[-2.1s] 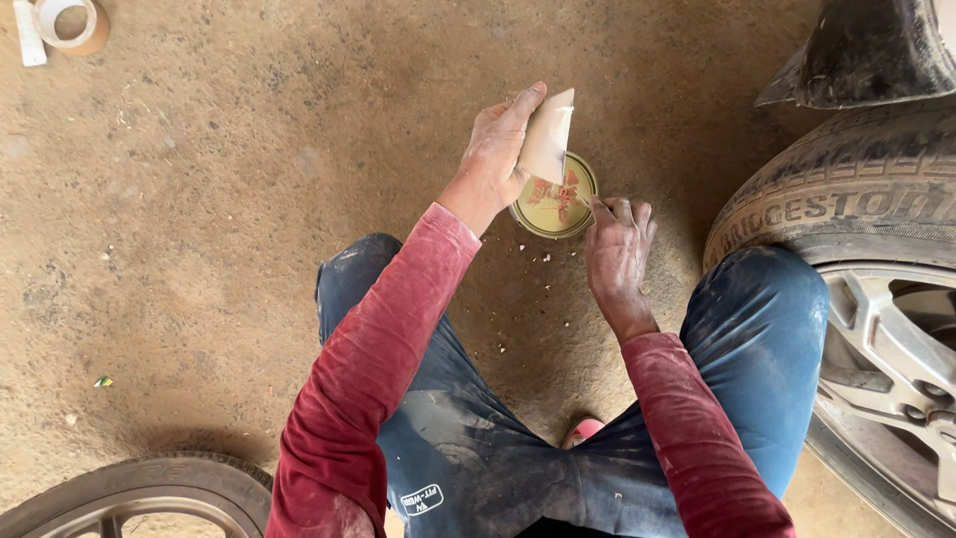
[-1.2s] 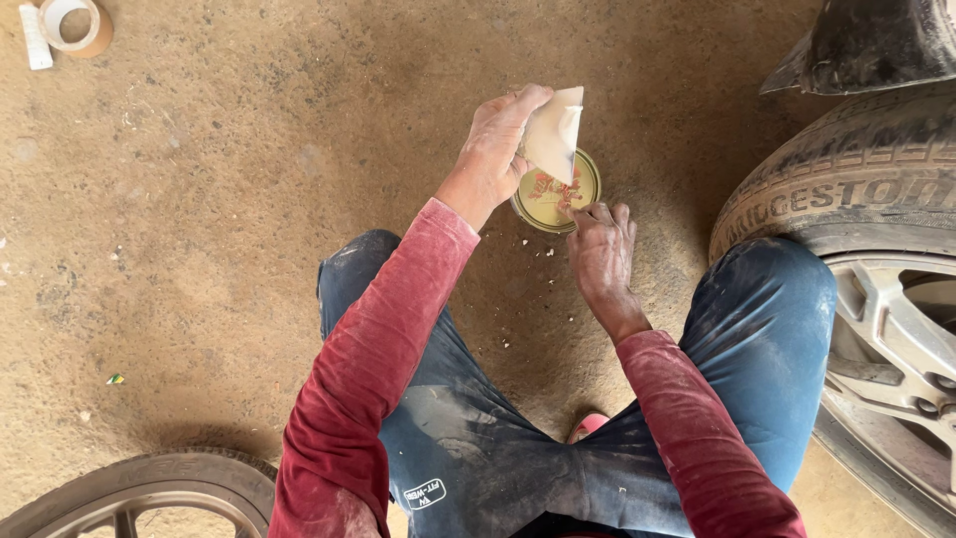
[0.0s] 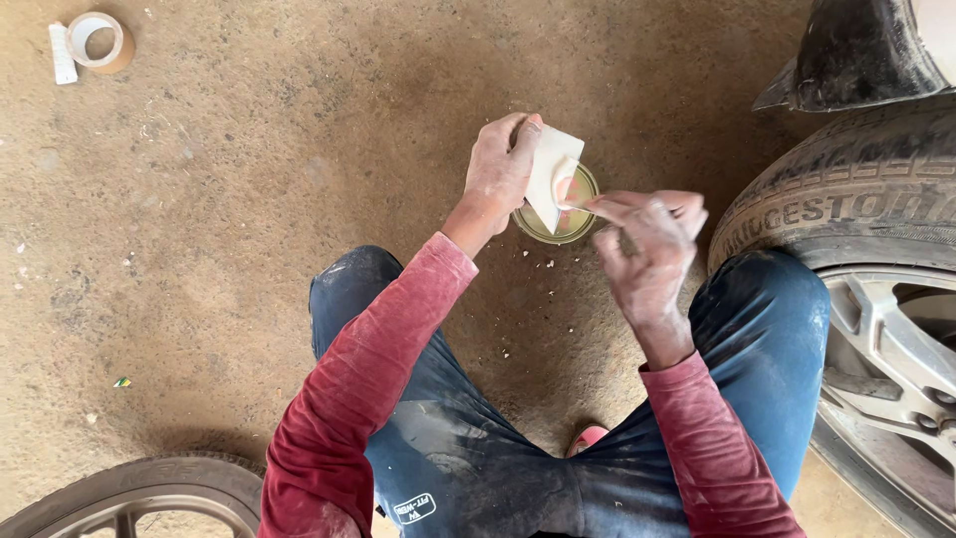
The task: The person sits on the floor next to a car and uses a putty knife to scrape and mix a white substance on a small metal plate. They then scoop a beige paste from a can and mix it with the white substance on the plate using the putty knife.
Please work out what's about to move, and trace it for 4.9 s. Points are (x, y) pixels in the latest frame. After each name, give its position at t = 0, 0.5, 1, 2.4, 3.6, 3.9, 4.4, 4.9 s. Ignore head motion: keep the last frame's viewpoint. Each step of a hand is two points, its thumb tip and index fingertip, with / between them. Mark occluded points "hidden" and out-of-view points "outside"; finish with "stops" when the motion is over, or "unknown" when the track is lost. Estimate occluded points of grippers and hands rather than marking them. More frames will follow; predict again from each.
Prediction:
larger white-coated mixing plate: (553, 173) (564, 193) (538, 155) (556, 168) (550, 160) (557, 160) (557, 153) (559, 162)
small triangular putty knife: (580, 206) (584, 190) (592, 178) (578, 204) (573, 217) (571, 191) (598, 176) (577, 177)
left hand: (541, 118)/(546, 137) (555, 132)/(550, 141) (517, 99)/(528, 114) (552, 114)/(548, 124) (542, 111)/(544, 120) (555, 114)/(553, 122) (540, 110)/(554, 122) (552, 108)/(548, 115)
right hand: (611, 216)/(595, 202) (612, 211)/(598, 194) (607, 207)/(599, 186) (595, 212)/(583, 203) (600, 216)/(584, 208) (601, 209)/(589, 192) (599, 206)/(594, 179) (592, 201)/(582, 189)

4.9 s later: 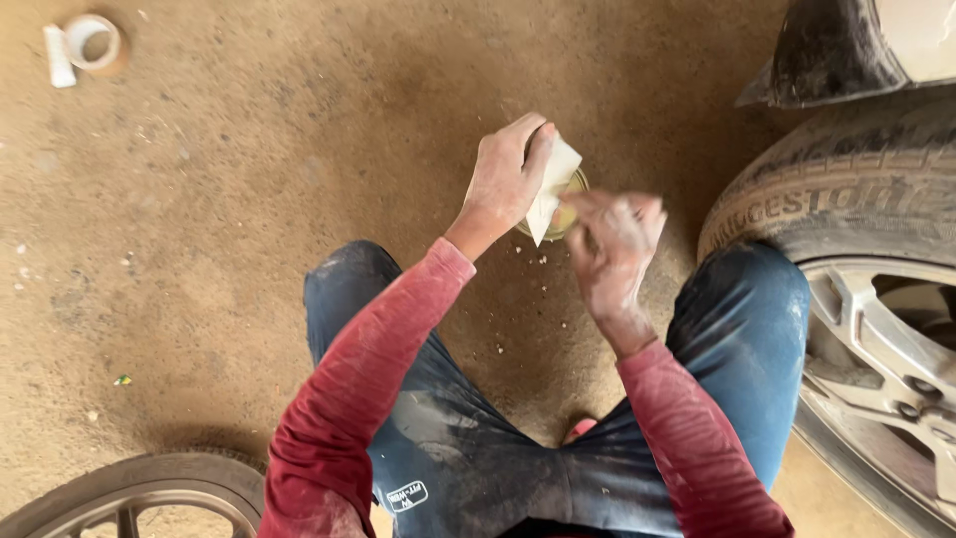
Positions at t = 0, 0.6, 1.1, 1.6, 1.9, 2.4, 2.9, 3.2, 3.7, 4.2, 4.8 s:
larger white-coated mixing plate: (551, 179) (551, 181) (551, 195) (544, 188) (533, 155) (547, 163) (556, 187) (545, 192) (547, 193) (552, 191) (546, 183)
small triangular putty knife: (569, 194) (589, 190) (572, 209) (574, 208) (561, 189) (555, 205) (583, 191) (578, 217) (554, 239) (581, 187) (557, 221)
left hand: (543, 128)/(539, 135) (535, 137)/(548, 153) (542, 141)/(540, 146) (533, 131)/(532, 144) (520, 115)/(531, 131) (546, 123)/(537, 133) (537, 145)/(550, 162) (534, 135)/(537, 152) (551, 148)/(548, 150) (533, 140)/(545, 156) (544, 130)/(542, 138)
right hand: (585, 216)/(574, 205) (588, 222)/(581, 200) (588, 231)/(573, 218) (587, 227)/(578, 206) (581, 231)/(574, 209) (576, 228)/(567, 212) (581, 227)/(577, 203) (593, 230)/(580, 222) (580, 237)/(571, 231) (583, 221)/(579, 192) (586, 229)/(575, 226)

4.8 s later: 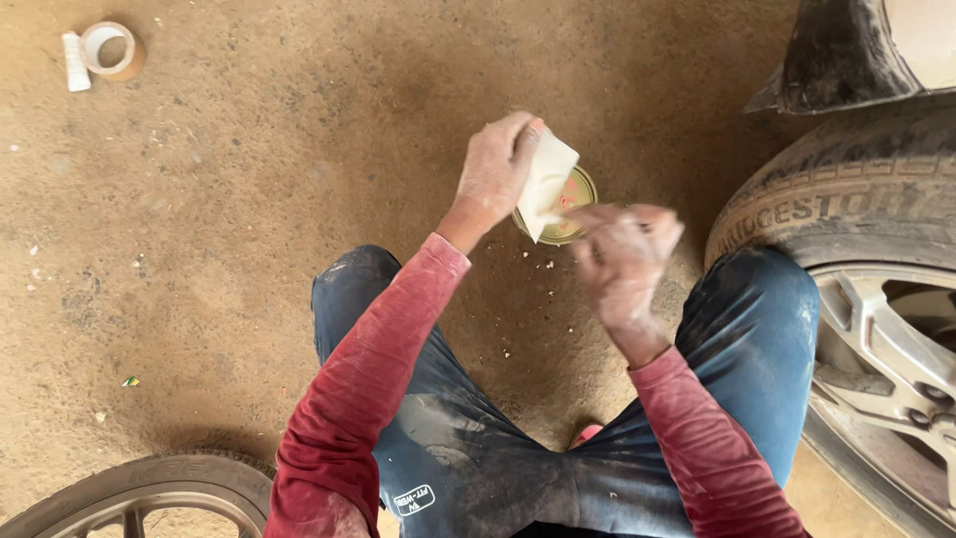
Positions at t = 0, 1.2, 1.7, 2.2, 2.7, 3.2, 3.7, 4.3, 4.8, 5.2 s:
larger white-coated mixing plate: (545, 179) (524, 183) (540, 174) (552, 176) (573, 187) (544, 154) (552, 164) (589, 161) (578, 171) (556, 182)
small triangular putty knife: (557, 218) (588, 188) (564, 206) (588, 182) (600, 172) (571, 230) (604, 181) (584, 206) (576, 216) (559, 227)
left hand: (541, 126)/(540, 134) (506, 123)/(513, 131) (532, 123)/(534, 129) (537, 121)/(552, 145) (571, 128)/(567, 137) (526, 95)/(533, 103) (525, 111)/(542, 134) (559, 171)/(553, 175) (630, 329)/(610, 298) (636, 352)/(616, 320)
right hand: (587, 225)/(575, 223) (579, 214)/(570, 203) (583, 212)/(571, 202) (582, 217)/(572, 189) (612, 203)/(603, 176) (598, 226)/(584, 218) (600, 214)/(588, 184) (608, 211)/(595, 188) (597, 223)/(591, 199) (581, 233)/(574, 208)

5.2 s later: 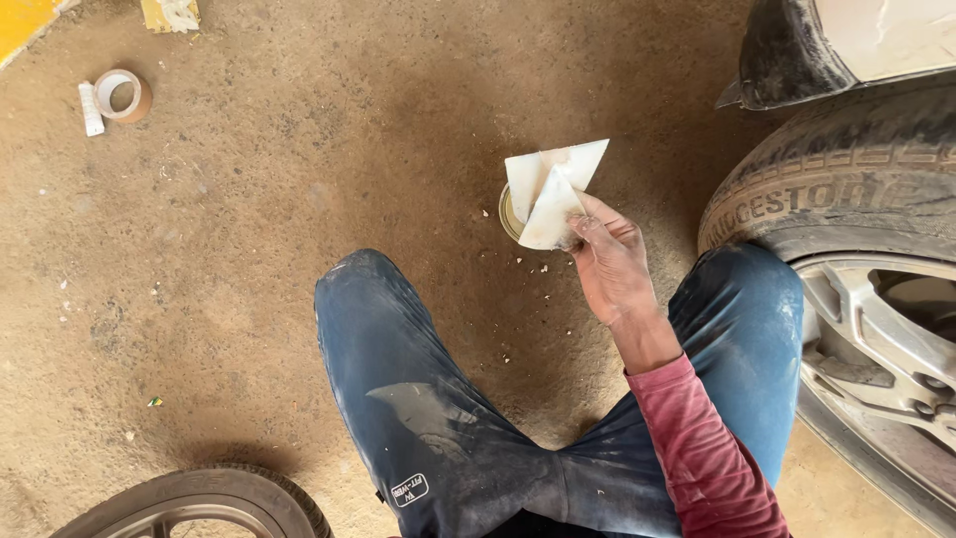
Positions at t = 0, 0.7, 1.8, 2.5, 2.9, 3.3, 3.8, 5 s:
larger white-coated mixing plate: (547, 167) (540, 173) (561, 269) (558, 277) (542, 276) (505, 254) (539, 296) (537, 301)
small triangular putty knife: (551, 214) (546, 220) (595, 257) (624, 244) (579, 243) (553, 333) (567, 298) (581, 315)
left hand: (615, 338)/(595, 306) (591, 325)/(571, 292) (512, 232)/(535, 247) (529, 230)/(544, 245) (521, 230)/(532, 249) (474, 216)/(489, 241) (511, 258)/(550, 261) (509, 261)/(541, 251)
right hand: (573, 218)/(566, 194) (570, 223)/(560, 199) (601, 263)/(572, 244) (646, 234)/(631, 221) (600, 239)/(594, 230) (572, 310)/(556, 295) (572, 318)/(558, 315) (603, 317)/(590, 318)

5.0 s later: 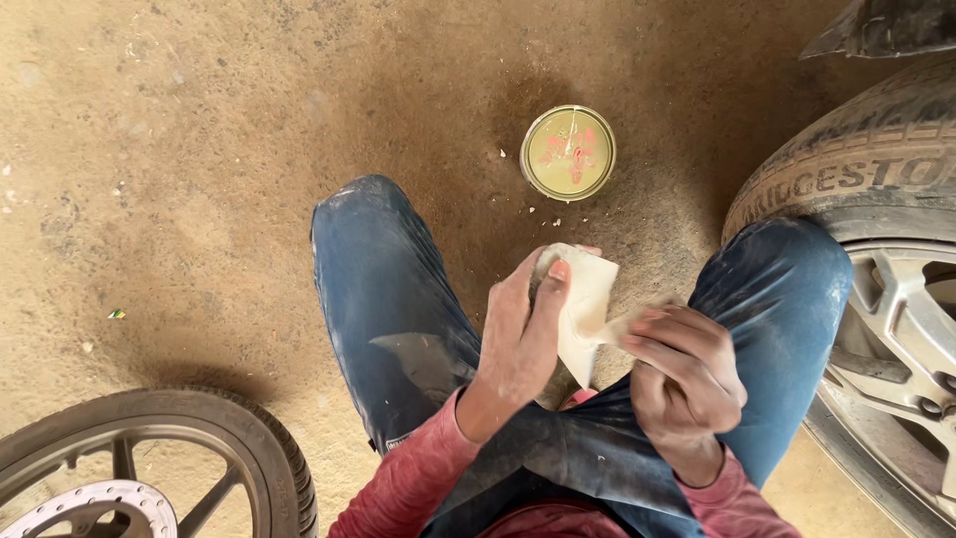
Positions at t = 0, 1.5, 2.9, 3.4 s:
larger white-coated mixing plate: (583, 306) (520, 310) (596, 263) (600, 272)
small triangular putty knife: (620, 327) (662, 364) (582, 288) (585, 299)
left hand: (562, 261)/(592, 256) (496, 239)/(538, 250) (604, 226)/(605, 246) (608, 237)/(606, 258)
right hand: (641, 332)/(632, 332) (685, 385)/(669, 325) (813, 414)/(834, 371) (832, 438)/(848, 387)

